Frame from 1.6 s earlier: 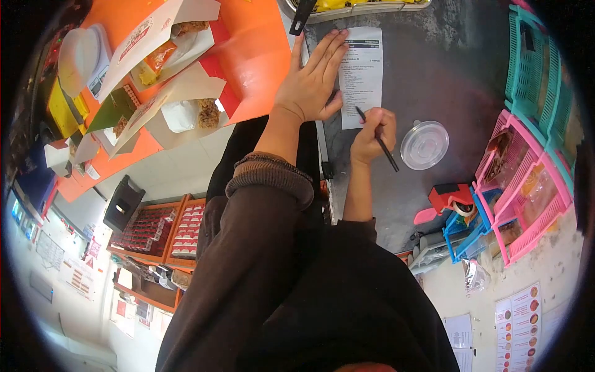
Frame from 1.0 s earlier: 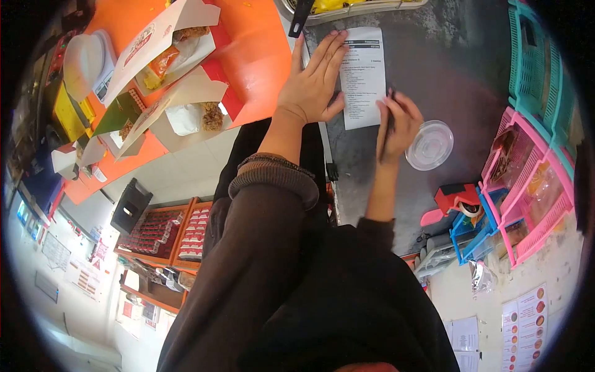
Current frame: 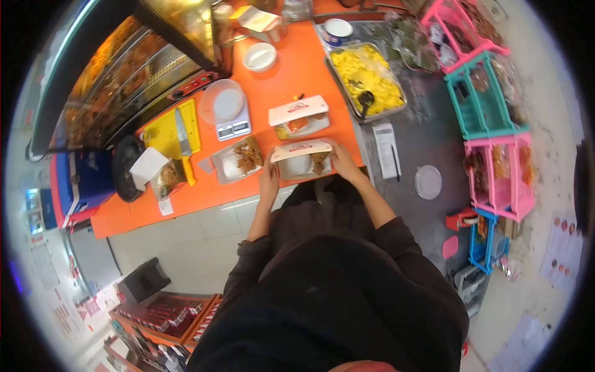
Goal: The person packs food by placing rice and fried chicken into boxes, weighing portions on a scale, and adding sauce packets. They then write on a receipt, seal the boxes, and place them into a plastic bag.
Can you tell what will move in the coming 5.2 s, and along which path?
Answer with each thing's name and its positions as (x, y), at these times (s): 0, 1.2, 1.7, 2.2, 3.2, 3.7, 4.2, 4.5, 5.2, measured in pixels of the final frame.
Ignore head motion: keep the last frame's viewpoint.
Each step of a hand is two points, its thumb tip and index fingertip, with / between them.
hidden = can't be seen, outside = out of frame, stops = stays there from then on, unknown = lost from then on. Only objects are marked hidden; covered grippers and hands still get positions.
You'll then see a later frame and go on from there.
small white food box with red logo: (303, 160) (311, 164) (310, 167) (312, 167) (408, 190) (429, 212) (411, 219) (416, 217) (416, 217)
left hand: (278, 169)/(274, 154) (302, 182)/(317, 169) (301, 183)/(318, 173) (311, 185)/(317, 164) (407, 210)/(424, 185) (433, 233)/(452, 210) (404, 223)/(431, 219) (399, 209)/(407, 187) (271, 112)/(275, 120)
right hand: (329, 149)/(324, 140) (318, 184)/(313, 155) (318, 188)/(313, 160) (317, 188)/(315, 160) (448, 223)/(443, 222) (434, 228)/(434, 223) (462, 221)/(462, 217) (452, 226)/(453, 221) (325, 91)/(336, 86)

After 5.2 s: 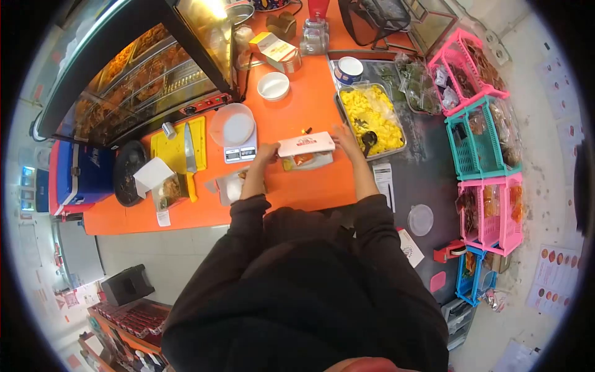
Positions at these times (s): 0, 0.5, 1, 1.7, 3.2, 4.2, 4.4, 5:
long paper receipt: (384, 186) (384, 186) (384, 186) (384, 186) (384, 186) (379, 185) (434, 197) (447, 284)
large white food box with red logo: (306, 151) (311, 171) (314, 169) (310, 169) (415, 257) (419, 268) stops
left hand: (279, 142)/(282, 150) (291, 167)/(293, 143) (296, 175)/(307, 153) (292, 176)/(312, 164) (401, 267)/(428, 261) (384, 172)/(371, 168) (435, 201)/(437, 191) (449, 288)/(459, 270)
right hand: (333, 128)/(342, 123) (329, 161)/(346, 148) (338, 161)/(351, 154) (318, 187)/(311, 156) (399, 296)/(398, 292) (444, 263)/(440, 260) (472, 272)/(469, 264) (451, 259)/(454, 261)

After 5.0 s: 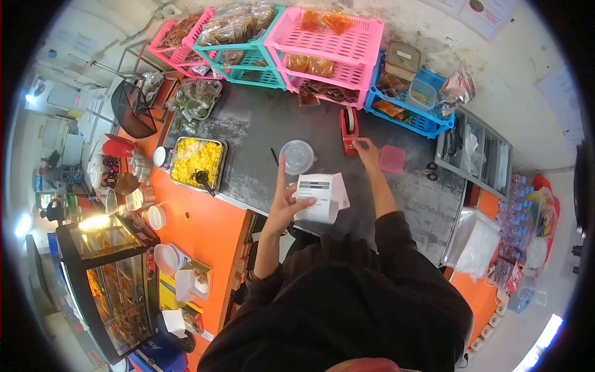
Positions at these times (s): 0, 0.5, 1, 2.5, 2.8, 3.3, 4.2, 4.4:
black pen: (274, 156) (274, 156) (274, 156) (274, 156) (274, 156) (274, 156) (272, 154) (245, 190)
long paper receipt: (315, 198) (295, 202) (327, 181) (331, 195) (335, 187) (430, 220) hidden hidden
large white food box with red logo: (337, 191) (337, 191) (337, 191) (337, 191) (323, 192) (420, 216) hidden hidden
left hand: (315, 201)/(309, 171) (294, 205)/(282, 178) (328, 190)/(323, 160) (278, 170)/(277, 167) (306, 189)/(309, 185) (409, 206)/(399, 191) (200, 303)/(197, 305) (192, 298)/(184, 293)
right hand: (359, 139)/(366, 135) (357, 156)/(354, 158) (344, 208)/(337, 219) (360, 191)/(356, 195) (342, 192)/(343, 185) (439, 233)/(441, 228) (272, 157)/(274, 150) (243, 193)/(248, 190)

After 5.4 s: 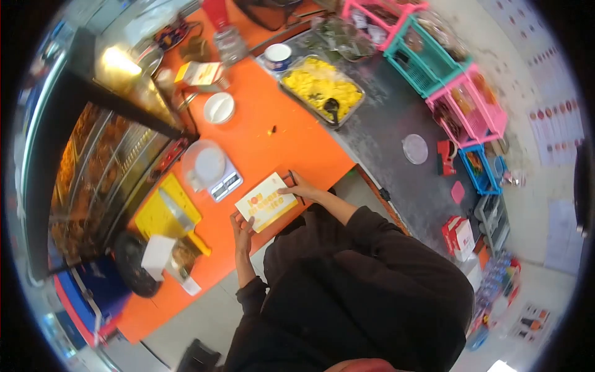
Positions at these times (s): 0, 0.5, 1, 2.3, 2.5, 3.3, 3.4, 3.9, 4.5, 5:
black pen: (297, 187) (411, 147) hidden (256, 211) (254, 218) (252, 220) (254, 215) (240, 216) (217, 250) (217, 250)
white and yellow food box: (266, 202) (394, 122) (406, 104) stops
red food box with white interior: (172, 259) (172, 259) (172, 259) (172, 259) (172, 259) (172, 259) (172, 259) (172, 259) (176, 265) (183, 271)
short paper receipt: (191, 286) (191, 286) (191, 286) (191, 286) (233, 213) (227, 215) stops
left hand: (252, 218)/(241, 211) (333, 133)/(326, 125) (226, 265)/(220, 263) (231, 221)/(214, 216) (234, 222)/(214, 217) (234, 225)/(213, 216) (236, 224)/(212, 216) (233, 224)/(211, 219) (159, 277)/(154, 270) (180, 283)/(173, 274)
right hand: (280, 190)/(283, 174) (413, 129)/(416, 128) (420, 122)/(423, 112) (233, 206)/(235, 209) (230, 215)/(233, 217) (227, 219)/(229, 220) (228, 217)/(231, 217) (233, 214)/(222, 211) (173, 242)/(170, 236) (188, 264)/(179, 254)

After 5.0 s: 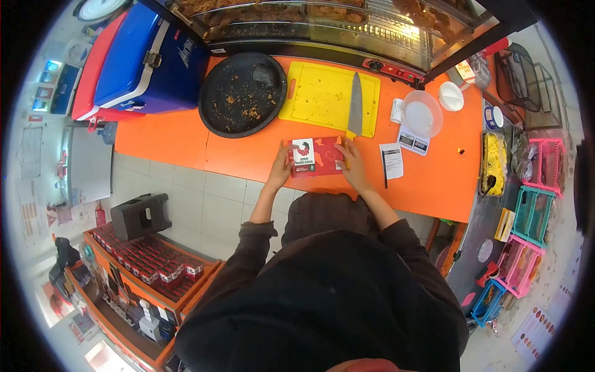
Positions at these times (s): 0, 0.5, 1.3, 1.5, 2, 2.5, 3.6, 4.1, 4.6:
red food box with white interior: (316, 156) (314, 155) (319, 153) (348, 159) (478, 225) (496, 257) (460, 297) stops
clear plastic bag: hidden hidden hidden hidden hidden hidden hidden (406, 359) outside
left hand: (296, 161)/(295, 146) (308, 172)/(322, 157) (316, 171)/(316, 138) (345, 181)/(349, 147) (470, 235)/(489, 217) (488, 264)/(505, 253) (455, 293)/(469, 299) (464, 306)/(462, 298) (431, 357)/(429, 354)
right hand: (336, 159)/(338, 142) (324, 174)/(320, 141) (391, 173)/(392, 164) (458, 227)/(459, 225) (487, 282)/(484, 282) (476, 279)/(475, 277) (413, 352)/(412, 351) (397, 361)/(398, 361) outside

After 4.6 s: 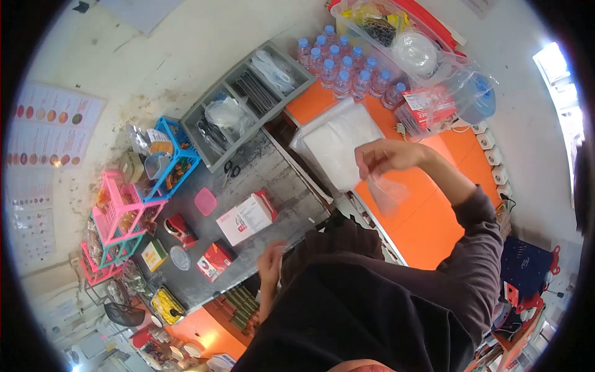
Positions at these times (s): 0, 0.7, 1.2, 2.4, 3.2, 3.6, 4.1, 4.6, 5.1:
clear plastic bag: (383, 189) (405, 208) (367, 198) (282, 224) (280, 207) (272, 209) (272, 206) (269, 225) (254, 282)
left hand: (280, 248)/(283, 244) (332, 242)/(347, 221) (308, 214)/(311, 209) (234, 236)/(236, 248) (286, 225)/(277, 216) (278, 225)/(269, 221) (288, 227)/(284, 218) (287, 238)/(289, 230) (259, 298)/(254, 297)
right hand: (373, 181)/(370, 171) (458, 141)/(453, 131) (430, 151)/(428, 140) (324, 192)/(325, 185) (304, 220)/(300, 206) (293, 227)/(287, 212) (296, 216)/(292, 204) (295, 226)/(288, 211) (271, 270)/(260, 264)

